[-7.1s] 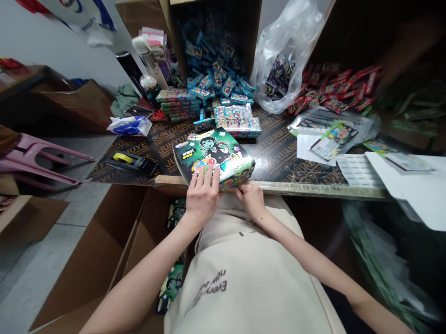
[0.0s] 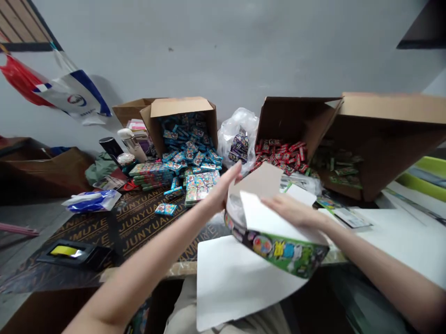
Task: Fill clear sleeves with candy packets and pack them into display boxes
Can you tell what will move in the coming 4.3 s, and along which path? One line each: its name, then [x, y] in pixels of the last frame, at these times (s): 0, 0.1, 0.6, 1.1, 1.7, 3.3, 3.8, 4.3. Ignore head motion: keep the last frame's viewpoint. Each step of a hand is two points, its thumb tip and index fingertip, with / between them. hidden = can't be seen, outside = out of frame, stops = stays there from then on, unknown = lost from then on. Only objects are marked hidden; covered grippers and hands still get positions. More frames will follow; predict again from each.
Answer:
green printed candy display box: [268, 232] [269, 248] [263, 263] [259, 259] [261, 270] [268, 274] [299, 250] [263, 200]
left hand: [239, 168]/[247, 176] [238, 199]/[237, 187] [228, 232]/[225, 219] [235, 238]/[222, 222] [238, 245]/[234, 223] [239, 242]/[230, 222] outside/[329, 270] unknown
right hand: [263, 197]/[273, 214] [255, 227]/[267, 244] [248, 258]/[261, 268] [280, 214]/[287, 192] [264, 237]/[257, 218] [261, 234]/[253, 217] [340, 196]/[316, 193] [254, 230]/[249, 213]

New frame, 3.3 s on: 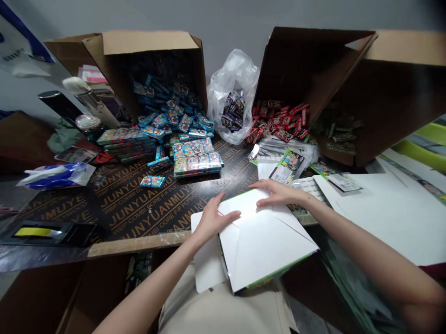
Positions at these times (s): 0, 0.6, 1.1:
green printed candy display box: [263, 239] [307, 222] [261, 170]
left hand: [235, 212]/[224, 193] outside/[363, 252] unknown
right hand: [258, 204]/[248, 187] [359, 162]/[325, 159] [250, 200]/[245, 183]

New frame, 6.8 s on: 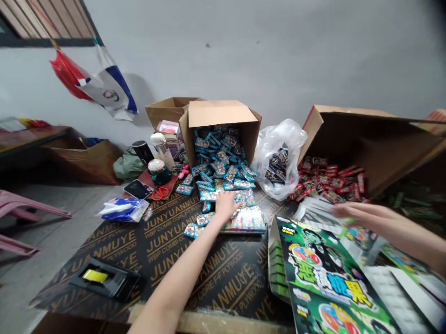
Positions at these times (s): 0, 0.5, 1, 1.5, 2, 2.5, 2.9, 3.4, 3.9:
stack of candy-filled clear sleeves: [242, 215] [237, 239] [228, 232] [232, 262] [231, 275] [202, 261] [205, 278] [210, 274] [211, 248]
candy-filled clear sleeve: hidden [234, 200] [239, 193] [244, 229] [212, 240] [207, 236] [211, 254] hidden hidden
candy-filled clear sleeve: hidden hidden hidden [225, 200] [225, 200] [218, 200] [219, 198] [228, 204] [228, 191]
left hand: [240, 205]/[237, 198] [208, 209]/[204, 202] [224, 254]/[226, 220] [222, 288]/[233, 241] [214, 312]/[226, 250] [198, 256]/[204, 221] [205, 287]/[209, 238] [204, 308]/[210, 252] [211, 276]/[217, 230]
right hand: [337, 208]/[325, 207] [241, 192]/[245, 188] [245, 188]/[249, 187] [249, 218]/[250, 210] [224, 222]/[230, 224] [222, 198]/[218, 185] [218, 208]/[220, 199] [221, 213]/[214, 189] [228, 198]/[222, 176]

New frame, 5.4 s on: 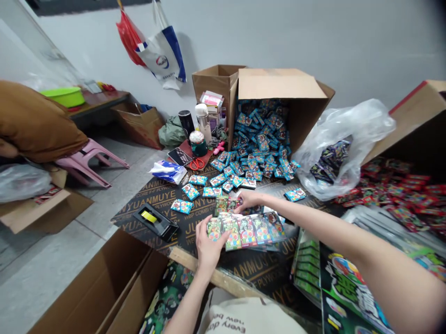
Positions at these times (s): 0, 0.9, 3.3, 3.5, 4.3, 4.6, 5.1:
green printed candy display box: [345, 288] [345, 288] outside outside [350, 273] [368, 278] [362, 280]
stack of candy-filled clear sleeves: [244, 231] [239, 241] hidden outside [331, 252] [334, 251] [331, 255]
left hand: [225, 230]/[211, 217] [242, 230]/[245, 226] [443, 202]/[417, 208] [432, 178]/[406, 184] [306, 209]/[300, 213] [307, 211]/[305, 210] [315, 254]/[318, 230]

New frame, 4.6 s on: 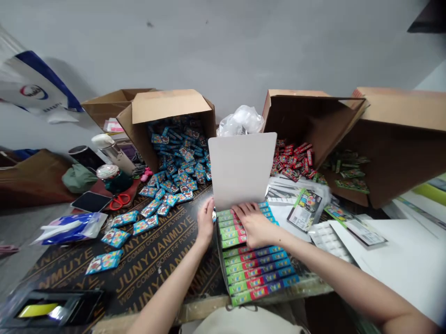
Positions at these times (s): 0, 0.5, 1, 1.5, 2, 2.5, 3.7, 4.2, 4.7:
green printed candy display box: [251, 237] [253, 239] [246, 231] [241, 234] [246, 255] [244, 234] [245, 231] [242, 232] [214, 285]
stack of candy-filled clear sleeves: [260, 274] [260, 274] [250, 257] [243, 259] hidden hidden hidden hidden hidden
left hand: [217, 205]/[220, 204] [237, 236]/[236, 215] unknown
right hand: [247, 241]/[233, 208] [247, 230]/[240, 210] [269, 223]/[268, 210] [256, 233]/[250, 217] [290, 298]/[291, 287] [274, 261]/[278, 267] [256, 268]/[251, 236] unknown

